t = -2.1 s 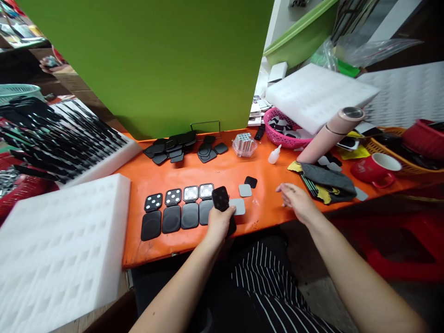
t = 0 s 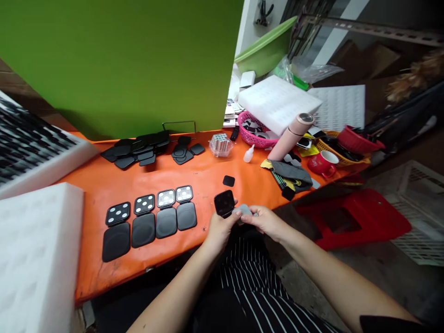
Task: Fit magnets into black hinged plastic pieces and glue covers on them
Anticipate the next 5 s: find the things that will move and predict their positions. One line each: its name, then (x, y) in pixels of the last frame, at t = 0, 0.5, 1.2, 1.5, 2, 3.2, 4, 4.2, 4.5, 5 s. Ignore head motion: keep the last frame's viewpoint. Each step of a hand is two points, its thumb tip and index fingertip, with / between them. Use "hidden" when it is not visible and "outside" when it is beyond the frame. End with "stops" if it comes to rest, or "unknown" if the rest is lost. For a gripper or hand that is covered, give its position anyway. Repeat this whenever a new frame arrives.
black hinged plastic piece: (226, 211) (256, 244) (228, 227) (228, 225) (217, 228) (212, 227) (210, 222) (211, 223) (208, 230) (215, 222)
small square cover, black with gray back: (288, 193) (288, 193) (288, 193) (290, 191) (239, 188) stops
small square cover, black with gray back: (244, 211) (284, 196) (320, 183) hidden hidden hidden hidden hidden hidden hidden
left hand: (240, 210)/(237, 201) (255, 244)/(265, 230) (240, 229)/(236, 221) (241, 228)/(238, 222) (226, 230)/(226, 222) (216, 248)/(213, 215) (217, 234)/(209, 211) (221, 236)/(222, 221) (209, 227)/(214, 218) (218, 238)/(213, 216)
right hand: (243, 217)/(242, 217) (261, 232)/(268, 242) (319, 179)/(321, 185) (292, 197)/(296, 191) (245, 188)/(246, 187) (215, 222)/(216, 228) (207, 232)/(217, 235) (206, 233)/(219, 239) (218, 214)/(213, 221) (212, 223)/(218, 229)

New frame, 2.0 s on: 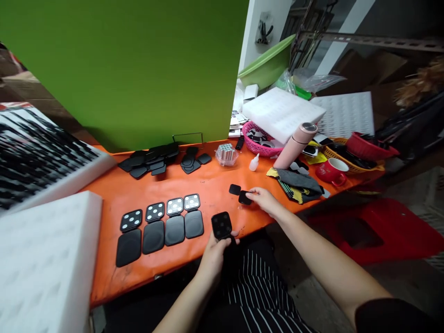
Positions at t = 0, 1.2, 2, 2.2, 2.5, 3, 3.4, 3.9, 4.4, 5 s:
black hinged plastic piece: (224, 237) (219, 235) (217, 230) (218, 232) (215, 238) (221, 231) (214, 238) (215, 241) (223, 244) (223, 240)
left hand: (233, 239)/(232, 231) (224, 257)/(220, 223) (224, 243)/(216, 219) (228, 245)/(229, 230) (216, 235)/(221, 226) (225, 247)/(220, 225) (220, 239)/(219, 228) (218, 243)/(221, 230) (222, 249)/(227, 231) (224, 245)/(229, 232)
right hand: (251, 196)/(252, 196) (221, 230)/(223, 237) (214, 240)/(224, 244) (213, 241)/(226, 248) (224, 222)/(220, 229) (219, 231)/(225, 238) (217, 227)/(218, 238) (220, 228)/(216, 239) (224, 227)/(231, 239) (229, 231)/(234, 246)

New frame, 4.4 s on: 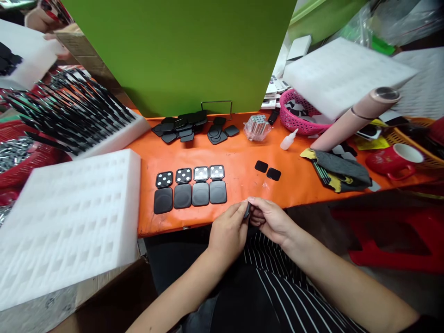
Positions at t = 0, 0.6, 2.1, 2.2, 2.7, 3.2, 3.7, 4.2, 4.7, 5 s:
black hinged plastic piece: (247, 212) (251, 208) (241, 178) (241, 178) (241, 178) (238, 176) (238, 175) (238, 176) (236, 180) (236, 180)
silver rod of stacked magnets: hidden hidden hidden hidden hidden hidden (261, 128) (273, 127) (273, 197) (270, 196)
left hand: (246, 216)/(253, 202) (250, 212)/(256, 202) (248, 196)/(249, 180) (245, 195)/(246, 178) (250, 187)/(247, 174) (250, 186)/(244, 173) (250, 186)/(245, 172) (250, 186)/(245, 173) (238, 164)/(234, 157) (232, 137)/(223, 122)
right hand: (251, 196)/(256, 209) (256, 201)/(259, 215) (272, 214)/(271, 219) (276, 210)/(277, 216) (284, 212)/(287, 212) (262, 126)/(262, 123) (261, 129)/(263, 129) (276, 122)/(273, 120) (266, 195)/(268, 199) (266, 193)/(266, 195)

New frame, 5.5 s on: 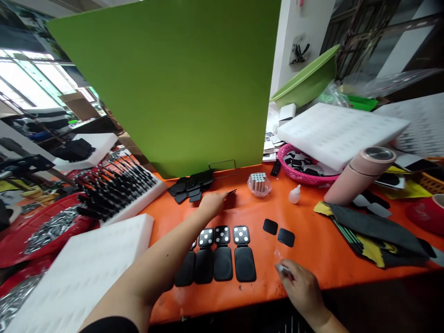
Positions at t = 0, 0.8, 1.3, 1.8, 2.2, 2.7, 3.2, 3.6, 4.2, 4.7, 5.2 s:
black hinged plastic piece: (228, 195) (226, 276) (234, 281) (236, 278) (235, 276) (234, 273) (233, 278) (232, 287) (234, 292) (234, 294) (239, 305)
silver rod of stacked magnets: (284, 271) (259, 268) (237, 280) (240, 285) (240, 282) (234, 283) (235, 296) hidden hidden hidden (253, 313)
left hand: (226, 201)/(225, 198) (226, 274)/(232, 264) (238, 305)/(234, 261) (238, 302)/(235, 265) (237, 296)/(234, 261) (239, 297)/(234, 258) (242, 298)/(239, 267) (235, 294)/(234, 266) (236, 303)/(238, 272) (232, 306)/(237, 282) (235, 322)/(240, 290)
right hand: (280, 268)/(280, 268) (258, 266)/(254, 267) (236, 289)/(240, 287) (230, 296)/(242, 296) (231, 291)/(241, 289) (237, 287)/(239, 294) (229, 295)/(235, 305) (235, 279)/(236, 295) (231, 288)/(236, 304) (236, 290)/(246, 311) (240, 287)/(246, 309)

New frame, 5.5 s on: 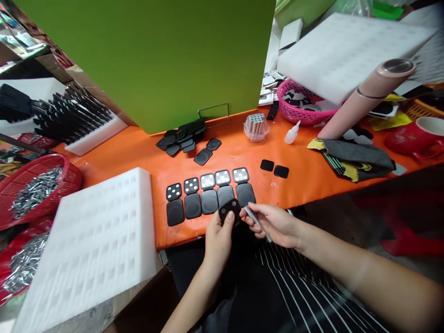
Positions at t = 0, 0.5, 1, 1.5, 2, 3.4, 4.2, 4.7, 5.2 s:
black hinged plastic piece: (230, 213) (247, 220) (255, 202) (256, 190) (264, 180) stops
black hinged plastic piece: (208, 151) (208, 151) (208, 151) (208, 151) (208, 151) (209, 150) (230, 216) (243, 210) (246, 215)
small square cover, black with gray back: (281, 171) (281, 171) (281, 171) (281, 165) (287, 159) (300, 152) stops
silver rod of stacked magnets: (257, 223) (269, 232) (293, 203) (274, 173) (288, 158) (313, 176) (265, 180) (245, 205) hidden
left hand: (234, 214)/(237, 210) (248, 226)/(254, 211) (258, 198)/(256, 184) (258, 175)/(252, 162) (264, 168)/(261, 152) (215, 153)/(207, 145) (232, 213)/(231, 203) (247, 228)/(241, 195) (251, 232)/(247, 202)
right hand: (248, 207)/(245, 217) (253, 213)/(254, 221) (284, 183)/(281, 192) (274, 174)/(267, 171) (286, 156)/(283, 154) (307, 176)/(307, 170) (266, 182)/(264, 180) (246, 207)/(245, 207) (241, 220)/(250, 224)

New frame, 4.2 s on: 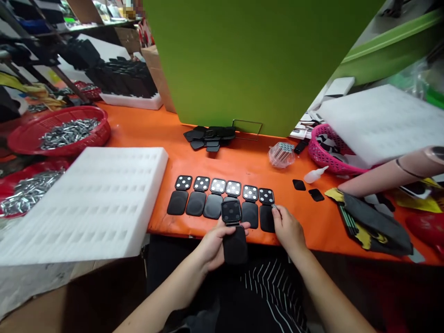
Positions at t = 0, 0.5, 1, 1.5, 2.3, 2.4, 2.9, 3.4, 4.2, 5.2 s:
black hinged plastic piece: (233, 229) (247, 229) (248, 236) (246, 232) (243, 233) (243, 235) (242, 236) (243, 242) (249, 251) (259, 258)
silver rod of stacked magnets: (275, 208) (251, 225) hidden hidden hidden hidden hidden (251, 242) (259, 252) (270, 265)
left hand: (236, 228)/(237, 217) (246, 249)/(250, 213) (248, 255)/(253, 223) (245, 249)/(246, 214) (246, 241)/(248, 221) (244, 244)/(247, 222) (243, 245)/(244, 219) (244, 247)/(250, 232) (250, 255)/(257, 241) (257, 265)/(269, 250)
right hand: (276, 211)/(273, 207) (253, 227)/(250, 226) (245, 239)/(250, 246) (249, 241)/(249, 243) (250, 231)/(247, 235) (250, 234)/(247, 238) (248, 232)/(246, 240) (250, 237)/(252, 252) (255, 236)/(256, 250) (263, 244)/(264, 255)

